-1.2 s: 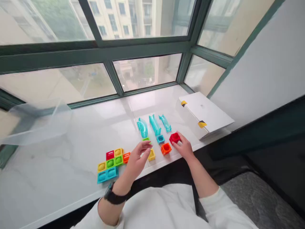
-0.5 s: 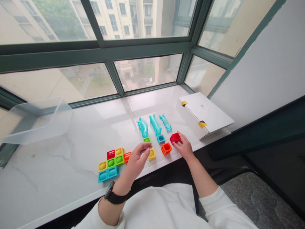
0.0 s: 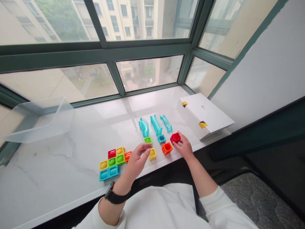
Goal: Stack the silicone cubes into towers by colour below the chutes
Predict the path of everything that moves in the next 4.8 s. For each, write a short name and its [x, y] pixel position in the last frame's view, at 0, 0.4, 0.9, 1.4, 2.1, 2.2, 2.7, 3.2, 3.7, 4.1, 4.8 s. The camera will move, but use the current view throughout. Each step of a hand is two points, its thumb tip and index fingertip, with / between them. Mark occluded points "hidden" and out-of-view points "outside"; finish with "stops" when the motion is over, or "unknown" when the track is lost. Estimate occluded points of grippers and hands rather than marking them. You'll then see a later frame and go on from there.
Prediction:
left hand: [150, 149]/[151, 146] [148, 150]/[149, 147] [140, 150]/[142, 147] [109, 155]/[110, 151] [103, 168]/[104, 161] [105, 167]/[106, 160] [122, 159]/[124, 153] [122, 159]/[123, 153] [120, 158]/[124, 150] [123, 160]/[125, 151] [130, 163]/[126, 158]
right hand: [174, 142]/[177, 131] [172, 142]/[177, 132] [173, 143]/[177, 132] [174, 144]/[182, 131] [144, 150]/[140, 142] [133, 158]/[128, 147] [132, 160]/[127, 154] [130, 159]/[122, 153] [132, 161]/[133, 150] [130, 166]/[130, 155] [133, 167]/[133, 149]

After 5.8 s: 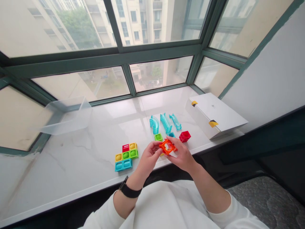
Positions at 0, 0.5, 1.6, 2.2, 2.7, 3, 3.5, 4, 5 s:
orange cube: [167, 147] [184, 139] [179, 142] [180, 141] [167, 127] [168, 127] [175, 131] stops
stack of orange cubes: [175, 145] [176, 145] [174, 145] [174, 144] [169, 132] [170, 132] [172, 134] [172, 137] [172, 137]
blue cube: [171, 135] [171, 135] [171, 135] [171, 135] [171, 137] [171, 141] [174, 145] stops
left hand: [163, 149]/[162, 144] [174, 151]/[175, 137] [174, 148]/[174, 135] [176, 147]/[176, 142] [167, 134]/[165, 128] [167, 134]/[166, 129] [172, 136]/[172, 132] [170, 137]/[171, 127] [170, 138]/[172, 129]
right hand: [166, 154]/[166, 138] [181, 145]/[184, 132] [178, 147]/[179, 134] [179, 146]/[182, 134] [176, 143]/[174, 137] [173, 142]/[171, 139] [178, 148]/[175, 146] [176, 149]/[174, 147] [177, 151]/[175, 150]

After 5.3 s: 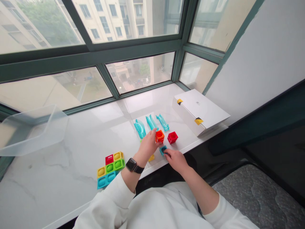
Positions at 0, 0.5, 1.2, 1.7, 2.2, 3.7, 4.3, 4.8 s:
blue cube: [163, 150] [163, 152] [158, 156] stops
green cube: [119, 164] [119, 164] [119, 164] [122, 166] [125, 169] [116, 181] [135, 162] [140, 155]
left hand: [159, 142]/[157, 130] [115, 151]/[109, 143] [109, 172]/[110, 164] [116, 168]/[120, 158] [116, 168]/[120, 158] [123, 176]/[119, 169] [131, 172]/[129, 158] [140, 162]/[137, 152]
right hand: [166, 155]/[164, 153] [166, 155]/[164, 152] [127, 171]/[121, 164] [128, 173]/[123, 168] [130, 172]/[128, 171] [122, 187]/[118, 169] [141, 166]/[139, 154] [146, 158]/[143, 146]

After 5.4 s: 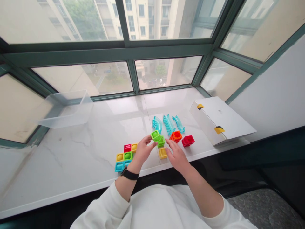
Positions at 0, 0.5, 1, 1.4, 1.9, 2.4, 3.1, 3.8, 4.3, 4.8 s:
green cube: [156, 135] [160, 137] stops
yellow cube: [134, 147] [134, 147] [134, 147] [134, 147] [134, 147] [134, 147] [137, 149] [141, 152] [141, 156] [140, 151]
left hand: [158, 143]/[155, 136] [158, 142]/[158, 135] [159, 143]/[159, 136] [159, 144]/[159, 135] [159, 145]/[157, 133] [125, 149]/[126, 143] [133, 156]/[133, 151] [134, 157]/[136, 152] [126, 151]/[128, 146] [130, 159]/[128, 147]
right hand: [167, 148]/[164, 139] [165, 147]/[164, 138] [165, 148]/[164, 138] [165, 149]/[165, 137] [165, 149]/[165, 137] [166, 152]/[163, 142] [141, 161]/[138, 151] [142, 163]/[140, 153] [146, 165]/[143, 159] [146, 165]/[143, 155]

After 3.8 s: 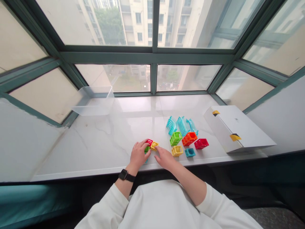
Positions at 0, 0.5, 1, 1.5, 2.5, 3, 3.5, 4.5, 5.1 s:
yellow cube: [154, 146] [157, 149] [160, 142] [158, 144] [183, 149] [195, 147] [186, 148] stops
left hand: [149, 149]/[151, 145] [144, 142]/[145, 139] [152, 147]/[150, 137] [155, 146]/[155, 148] [174, 156]/[173, 145] [177, 156]/[175, 145] [176, 156]/[175, 143] [176, 156]/[175, 146] [176, 156]/[175, 146]
right hand: [156, 156]/[154, 147] [161, 158]/[159, 152] [164, 155]/[162, 146] [163, 156]/[167, 141] [180, 155]/[181, 142] [190, 152]/[193, 144] [184, 153]/[183, 145] [182, 152]/[181, 144] [182, 152]/[181, 144]

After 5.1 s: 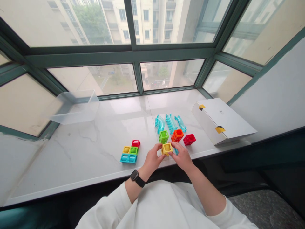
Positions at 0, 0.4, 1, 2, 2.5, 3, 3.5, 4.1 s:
blue cube: [132, 158] [132, 158] [132, 158] [137, 159] [146, 151] [149, 150] [154, 152] [162, 152]
left hand: [165, 155]/[163, 146] [162, 155]/[159, 144] [124, 150]/[126, 145] [134, 147]/[135, 144] [131, 145]/[133, 140] [146, 156]/[145, 144] [153, 158]/[150, 146] [160, 160]/[157, 148]
right hand: [170, 151]/[169, 143] [170, 152]/[169, 142] [160, 156]/[155, 155] [143, 163]/[139, 162] [150, 153]/[151, 152] [151, 154]/[152, 151] [154, 157]/[154, 142] [159, 159]/[163, 142]

